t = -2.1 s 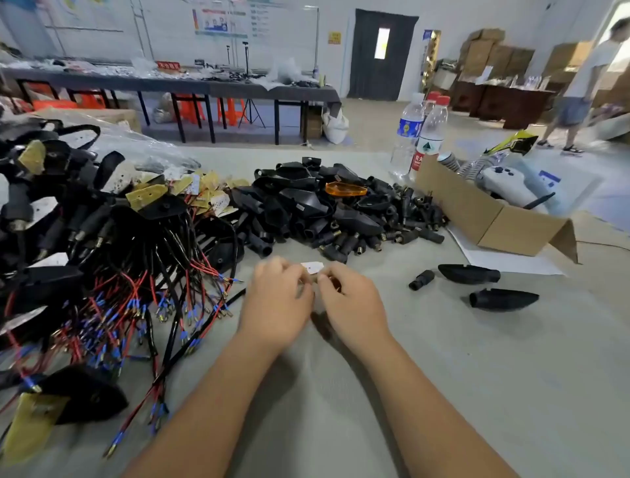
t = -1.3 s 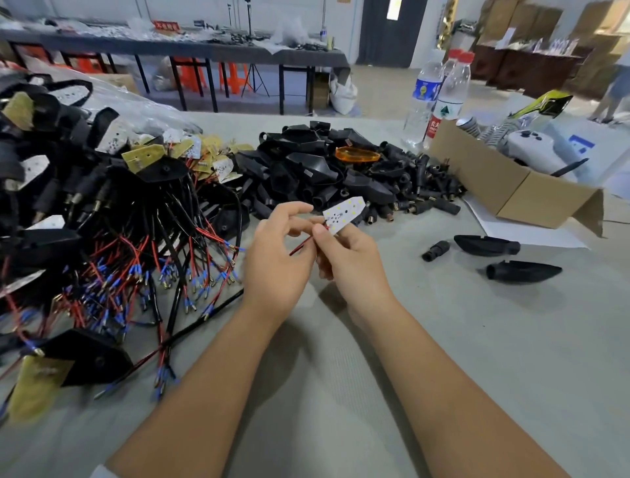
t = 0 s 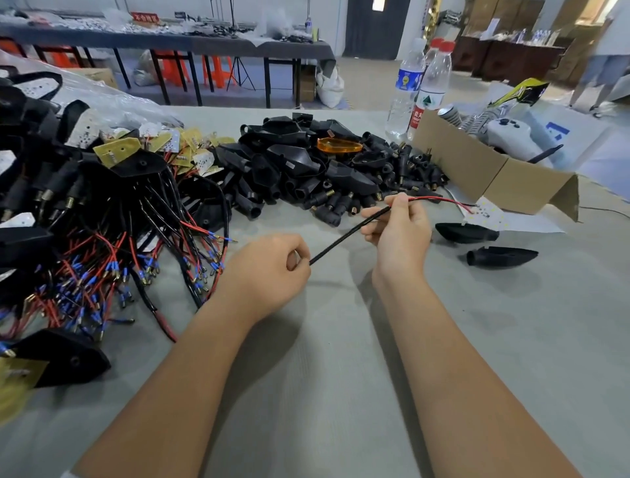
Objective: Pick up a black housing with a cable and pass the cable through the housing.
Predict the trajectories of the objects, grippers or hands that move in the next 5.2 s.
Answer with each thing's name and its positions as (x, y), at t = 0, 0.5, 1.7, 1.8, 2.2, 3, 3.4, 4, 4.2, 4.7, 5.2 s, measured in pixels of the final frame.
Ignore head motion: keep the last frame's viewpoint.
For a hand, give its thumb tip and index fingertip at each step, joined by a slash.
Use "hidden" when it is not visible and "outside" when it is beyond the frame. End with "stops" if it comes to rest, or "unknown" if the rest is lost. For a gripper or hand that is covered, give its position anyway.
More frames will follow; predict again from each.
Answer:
white LED board with black cable and red wires: (362, 225) (451, 236) (328, 224) (324, 223) (319, 221) (341, 221) (371, 216) (404, 219) (391, 212) (376, 220) (399, 215)
black plastic lamp housing: (502, 257) (518, 246) (340, 237) (340, 237) (340, 237) hidden hidden (326, 239) (315, 220) (292, 213) (287, 217)
black plastic lamp housing: (466, 233) (447, 230) (353, 202) (353, 202) hidden hidden hidden hidden hidden hidden hidden
left hand: (301, 259)/(305, 262) (293, 254)/(301, 254) (298, 233)/(298, 237) (294, 232)/(293, 235) (302, 227)/(306, 225) (312, 229)/(317, 233) (307, 234)/(316, 228) (263, 218)/(281, 214) (241, 213)/(256, 207) (274, 230)/(250, 197) (267, 221)/(244, 202)
right hand: (405, 198)/(385, 203) (479, 217)/(464, 223) (399, 193)/(365, 189) (392, 198)/(357, 197) (336, 201)/(320, 212) (316, 228)/(310, 224) (324, 227)/(323, 222) (336, 221)/(332, 224) (335, 199)/(327, 203) (313, 206)/(305, 212) (344, 201)/(335, 204)

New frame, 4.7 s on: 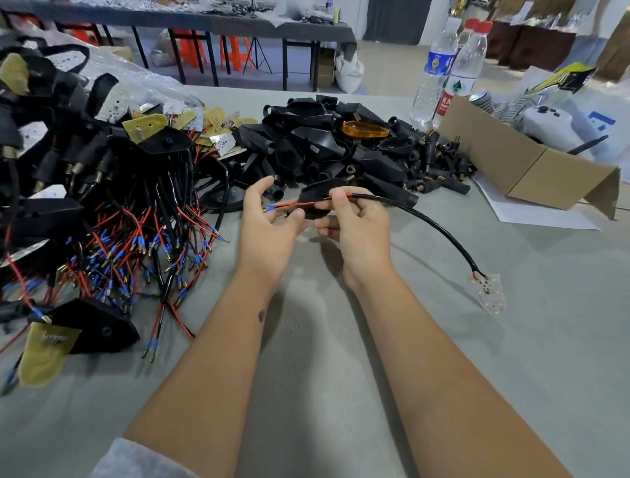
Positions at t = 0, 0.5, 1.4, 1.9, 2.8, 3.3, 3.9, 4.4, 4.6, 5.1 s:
white LED board with black cable and red wires: (404, 207) (428, 203) (373, 203) (335, 199) (295, 194) (243, 198) (245, 201) (248, 187) (249, 190) (236, 185)
black plastic lamp housing: (320, 195) (315, 199) (323, 203) (319, 203) (335, 206) (294, 208) (301, 214) (310, 211) (305, 210) (320, 218)
left hand: (297, 214)/(275, 178) (291, 204)/(269, 183) (294, 192)/(302, 183) (274, 186)/(285, 183) (274, 186)/(288, 188) (229, 192)/(246, 189) (235, 194)/(251, 192) (278, 198)/(274, 180) (277, 203)/(273, 184) (287, 194)/(296, 186)
right hand: (338, 191)/(330, 195) (371, 186)/(361, 189) (321, 198)/(317, 202) (355, 186)/(347, 199) (347, 188)/(344, 230) (293, 223)/(304, 263) (344, 221)/(348, 227) (351, 206)/(352, 218) (357, 202)/(350, 204) (326, 212)/(327, 213)

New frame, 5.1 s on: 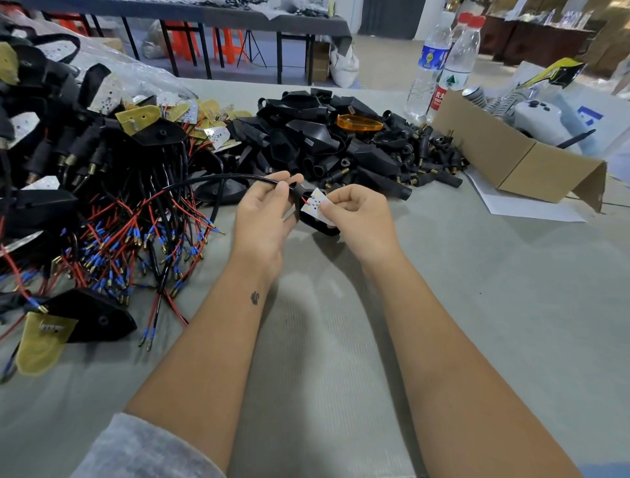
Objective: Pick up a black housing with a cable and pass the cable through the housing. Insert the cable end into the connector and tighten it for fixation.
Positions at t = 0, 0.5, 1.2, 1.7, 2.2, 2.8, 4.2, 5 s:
white LED board with black cable and red wires: (231, 176) (228, 178) (237, 183) (233, 178) (228, 198) (322, 213) (293, 269) (288, 290)
black plastic lamp housing: (315, 209) (314, 209) (326, 219) (319, 234) (314, 252) (286, 325) (329, 391) (333, 398)
black cylindrical connector with threaded tip: hidden hidden hidden hidden hidden hidden (360, 218) (355, 201)
left hand: (283, 186)/(291, 178) (279, 182)/(278, 178) (322, 220)/(301, 183) (296, 189)/(302, 185) (204, 185)/(229, 174) (328, 211)/(336, 237) (287, 197)/(301, 193) (316, 202)/(323, 209)
right hand: (321, 204)/(322, 204) (321, 208)/(317, 202) (324, 211)/(338, 207) (315, 224)/(317, 220) (308, 242)/(315, 241) (329, 188)/(314, 200) (360, 201)/(360, 221) (339, 206)/(337, 186)

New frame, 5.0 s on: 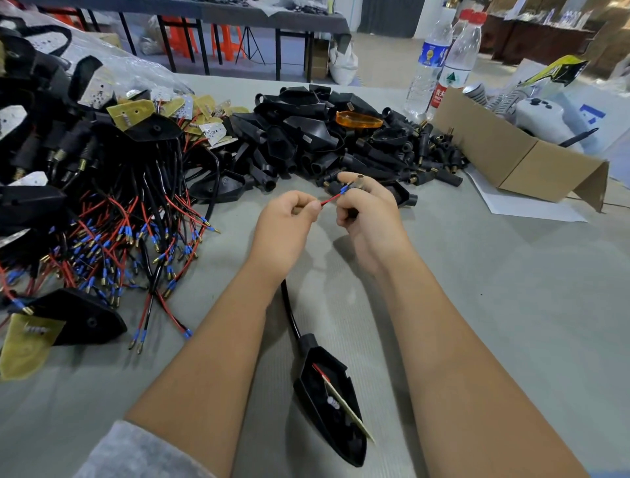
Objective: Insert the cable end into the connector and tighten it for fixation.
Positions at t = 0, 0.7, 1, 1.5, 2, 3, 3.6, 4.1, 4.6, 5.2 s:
white LED board with black cable and red wires: (285, 291) (285, 301) (286, 301) (286, 298) (287, 300) (297, 294) (317, 281) (331, 279) (332, 284) (337, 286)
black plastic lamp housing: (331, 401) (324, 416) stops
black cylindrical connector with threaded tip: (354, 199) (349, 202) (347, 202) (361, 192) (343, 194) (330, 201) (340, 198) stops
left hand: (315, 200)/(322, 207) (300, 196)/(309, 205) (305, 191)/(310, 194) (324, 198)/(325, 198) (320, 201)/(325, 202) (309, 192)/(307, 196) (270, 177)/(278, 169) (311, 202)/(321, 206) (310, 202)/(318, 209) (307, 197)/(314, 204)
right hand: (338, 205)/(336, 184) (327, 196)/(325, 193) (326, 196)/(320, 193) (368, 165)/(347, 187) (333, 175)/(326, 194) (343, 176)/(318, 182) (364, 179)/(338, 188) (370, 179)/(345, 183) (369, 174)/(342, 184) (364, 175)/(340, 185)

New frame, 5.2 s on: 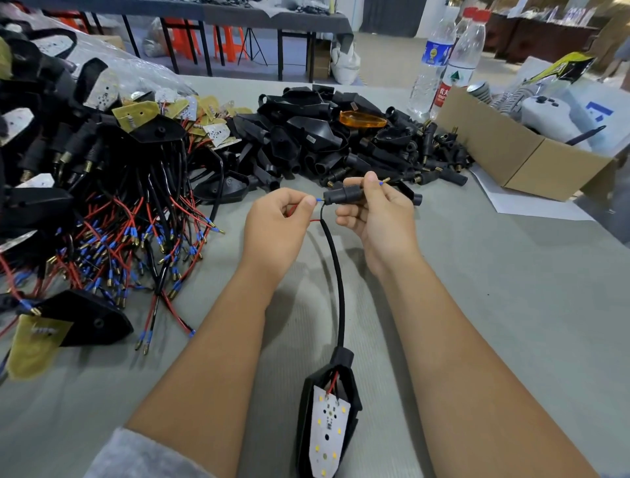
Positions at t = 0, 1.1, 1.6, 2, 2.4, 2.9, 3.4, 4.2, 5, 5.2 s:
white LED board with black cable and red wires: (341, 286) (337, 287) (336, 284) (340, 284) (338, 286) (336, 285) (338, 289) (322, 288) (304, 290) (313, 281)
black cylindrical connector with threaded tip: (345, 195) (341, 199) (345, 197) (339, 196) (337, 194) (334, 197) (333, 198) (336, 198) (341, 195) (350, 198)
left hand: (310, 197)/(318, 203) (316, 197)/(319, 205) (312, 199)/(319, 203) (311, 199)/(314, 201) (306, 198)/(313, 202) (312, 204)/(320, 199) (314, 204)/(319, 206) (314, 212)/(324, 202) (317, 204)/(323, 206) (327, 209)/(332, 204)
right hand: (368, 174)/(344, 184) (364, 178)/(338, 187) (372, 178)/(342, 181) (363, 180)/(335, 183) (344, 181)/(342, 192) (339, 185)/(340, 193) (333, 190)/(332, 197) (337, 185)/(341, 196) (368, 176)/(339, 180) (376, 178)/(350, 179)

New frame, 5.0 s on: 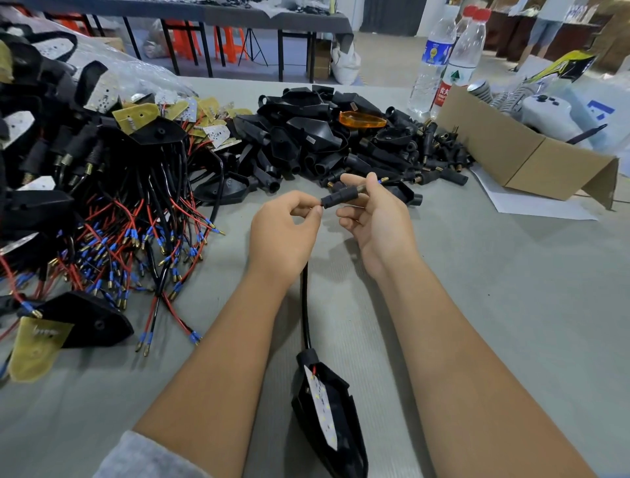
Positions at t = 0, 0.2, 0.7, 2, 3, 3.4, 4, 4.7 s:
white LED board with black cable and red wires: (304, 291) (313, 282) (312, 286) (298, 285) (293, 266) (294, 265) (303, 261) (311, 243)
black plastic lamp housing: (330, 414) (327, 416) (323, 412) (303, 411) (296, 376) (296, 374) (294, 369) (296, 346)
black cylindrical connector with threaded tip: (341, 196) (350, 199) (360, 201) (358, 202) (344, 203) (343, 199) (349, 199) (343, 204)
left hand: (317, 205)/(322, 207) (327, 210)/(331, 205) (343, 229)/(344, 228) (327, 230)/(343, 219) (323, 213)/(326, 201) (323, 209)/(333, 197) (319, 223)/(330, 193) (329, 215)/(326, 191)
right hand: (368, 176)/(338, 181) (376, 178)/(350, 180) (393, 174)/(366, 182) (386, 181)/(360, 188) (382, 171)/(358, 180) (378, 169)/(357, 180) (354, 183)/(355, 181) (353, 185)/(351, 188)

